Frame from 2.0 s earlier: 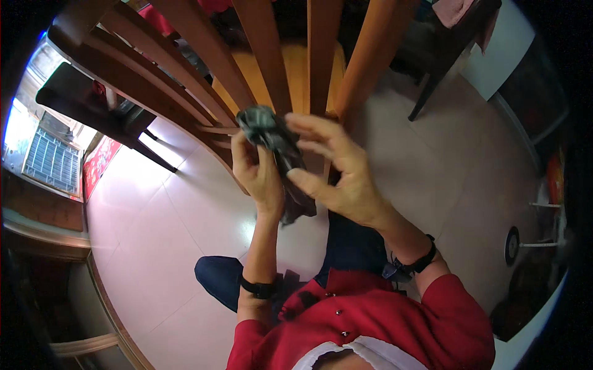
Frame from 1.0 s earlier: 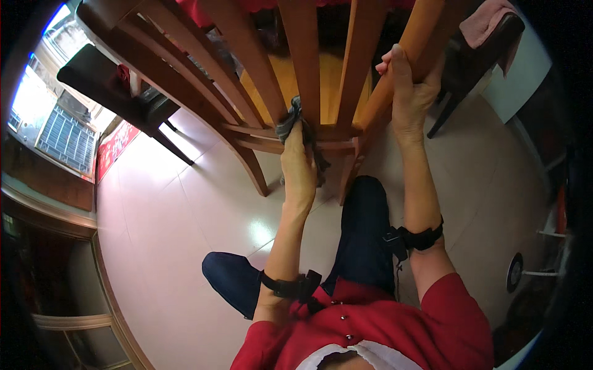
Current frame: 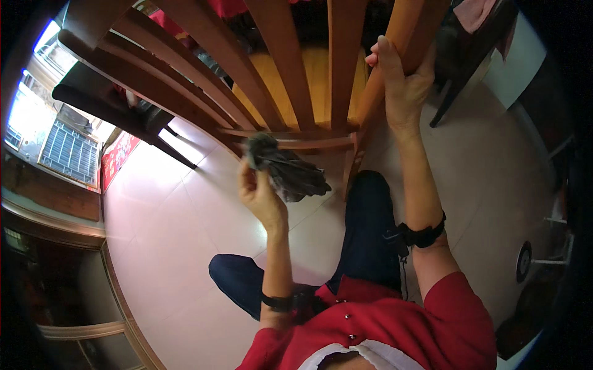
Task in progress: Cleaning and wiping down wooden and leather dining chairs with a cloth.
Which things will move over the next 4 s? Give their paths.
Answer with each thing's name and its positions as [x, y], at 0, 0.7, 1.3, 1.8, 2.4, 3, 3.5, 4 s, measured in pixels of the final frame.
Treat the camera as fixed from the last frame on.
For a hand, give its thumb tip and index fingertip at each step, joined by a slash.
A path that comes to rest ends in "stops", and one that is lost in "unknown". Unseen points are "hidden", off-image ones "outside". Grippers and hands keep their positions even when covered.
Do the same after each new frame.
grey striped cloth: [283, 168] [257, 126] [264, 138] [265, 132] [236, 127] [247, 130] [227, 141] [231, 131]
left hand: [264, 166]/[256, 153] [273, 141]/[265, 116] [278, 154]/[270, 130] [280, 150]/[274, 123] [247, 136]/[234, 122] [266, 143]/[251, 124] [239, 142]/[220, 130] [247, 134]/[229, 117]
right hand: [380, 41]/[396, 33] [388, 45]/[404, 38] [392, 54]/[408, 42] [396, 49]/[413, 36] [397, 48]/[415, 42] [399, 50]/[421, 37] [396, 52]/[420, 42] [400, 53]/[421, 43]

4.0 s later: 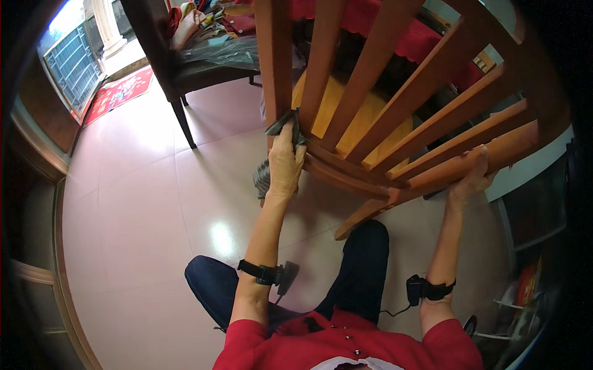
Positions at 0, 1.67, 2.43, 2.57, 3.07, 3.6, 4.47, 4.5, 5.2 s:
grey striped cloth: [285, 131] [266, 143] [262, 137] [267, 161] [256, 171] [283, 156] [350, 188] [360, 192] [360, 196]
left hand: [300, 143]/[292, 116] [261, 120]/[254, 106] [232, 34]/[260, 33] [241, 95]/[270, 93] [253, 150]/[268, 147] [295, 157]/[288, 147] [365, 204]/[373, 187] [370, 206]/[378, 188] [384, 201]/[388, 183]

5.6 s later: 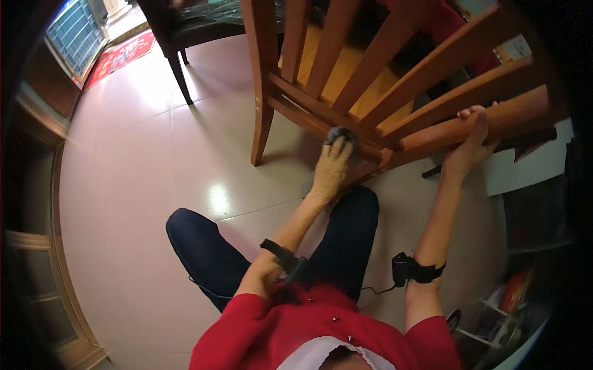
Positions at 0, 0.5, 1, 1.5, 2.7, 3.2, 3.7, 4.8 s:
grey striped cloth: [339, 141] [287, 133] [295, 117] [249, 135] [360, 170] [352, 178] [366, 65] hidden
left hand: [342, 161]/[348, 140] [306, 137]/[301, 124] [307, 129]/[298, 111] [265, 122]/[264, 117] [389, 166]/[391, 152] [354, 175]/[356, 166] [363, 87]/[365, 50] [259, 52]/[251, 39]
right hand: [481, 110]/[491, 108] [485, 112]/[496, 110] [489, 111]/[490, 113] [490, 113]/[502, 117] [473, 113]/[479, 110] [462, 104]/[471, 101] [505, 114]/[557, 110] unknown

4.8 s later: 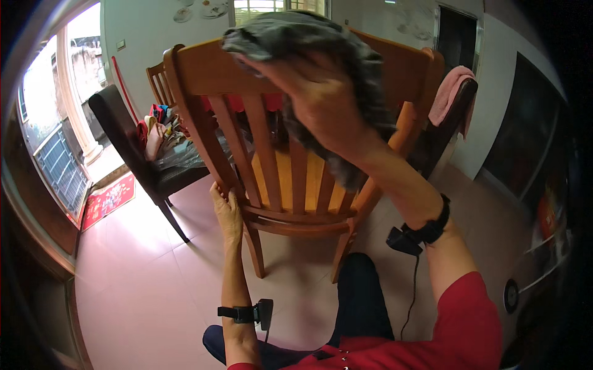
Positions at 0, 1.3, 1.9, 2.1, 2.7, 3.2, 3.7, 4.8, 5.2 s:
grey striped cloth: [320, 65] [403, 157] [344, 272] [273, 217] [249, 197] [264, 244] [275, 282] [276, 269] [348, 244]
left hand: [231, 189]/[221, 180] [225, 187]/[215, 181] [232, 193]/[219, 183] [240, 220]/[232, 212] [227, 270]/[228, 266] [239, 276]/[240, 272] [230, 278]/[232, 275] [227, 284]/[229, 282] [227, 284]/[228, 283]
right hand: [284, 80]/[250, 54] [376, 173]/[398, 150] [340, 262]/[341, 244] [287, 223]/[266, 206] [233, 210]/[225, 206] [253, 257]/[251, 252] [275, 273]/[270, 272] [278, 267]/[272, 262] [353, 257]/[353, 249]

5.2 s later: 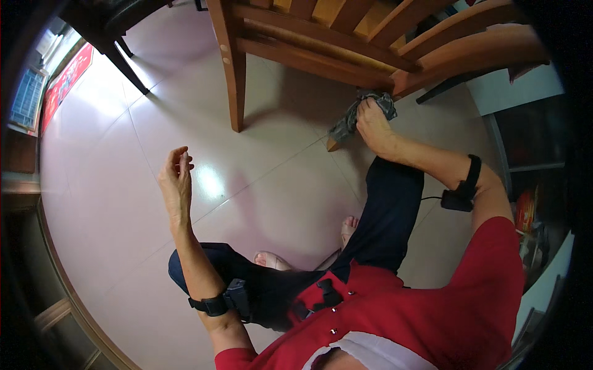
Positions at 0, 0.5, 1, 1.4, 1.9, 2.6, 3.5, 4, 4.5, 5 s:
grey striped cloth: [363, 111] [329, 131] [377, 174] [392, 175] [333, 170] [256, 31] hidden hidden hidden hidden
left hand: [184, 152]/[187, 149] [195, 155]/[197, 151] [209, 167]/[207, 161] [250, 226]/[248, 215] [241, 251]/[234, 241] [348, 352]/[331, 351] unknown
right hand: [367, 130]/[368, 119] [335, 155]/[334, 149] [409, 166]/[394, 168] [418, 178]/[405, 182] [363, 152]/[349, 156] [322, 1]/outside unknown

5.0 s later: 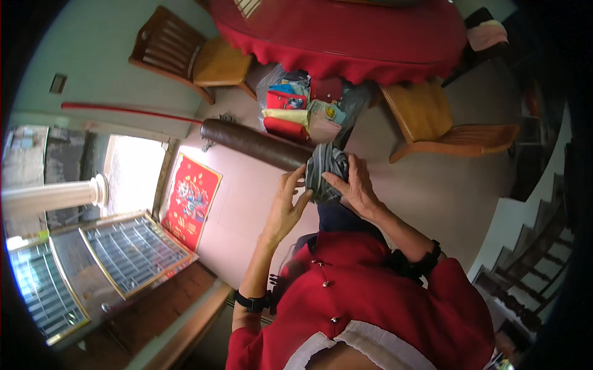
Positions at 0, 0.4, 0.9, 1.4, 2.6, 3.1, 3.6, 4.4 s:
grey striped cloth: [326, 172] [324, 173] [311, 170] [223, 125] [362, 178] [363, 181] [359, 186] [360, 172]
dark brown leather chair: [269, 143] [269, 143] [265, 142] [270, 146] [289, 149] [287, 147] [289, 146] [289, 131]
left hand: [312, 194]/[305, 166] [253, 145]/[257, 134] [231, 118]/[240, 117] [210, 112]/[234, 109] [230, 129]/[243, 138] [230, 130]/[245, 140] [235, 141]/[243, 151] [235, 121]/[244, 131]
right hand: [328, 176]/[345, 155] [320, 199]/[329, 162] [309, 182]/[320, 154] [224, 149]/[218, 121] [362, 190]/[368, 171] [367, 194]/[371, 175] [357, 187]/[370, 182] [356, 175]/[369, 170]

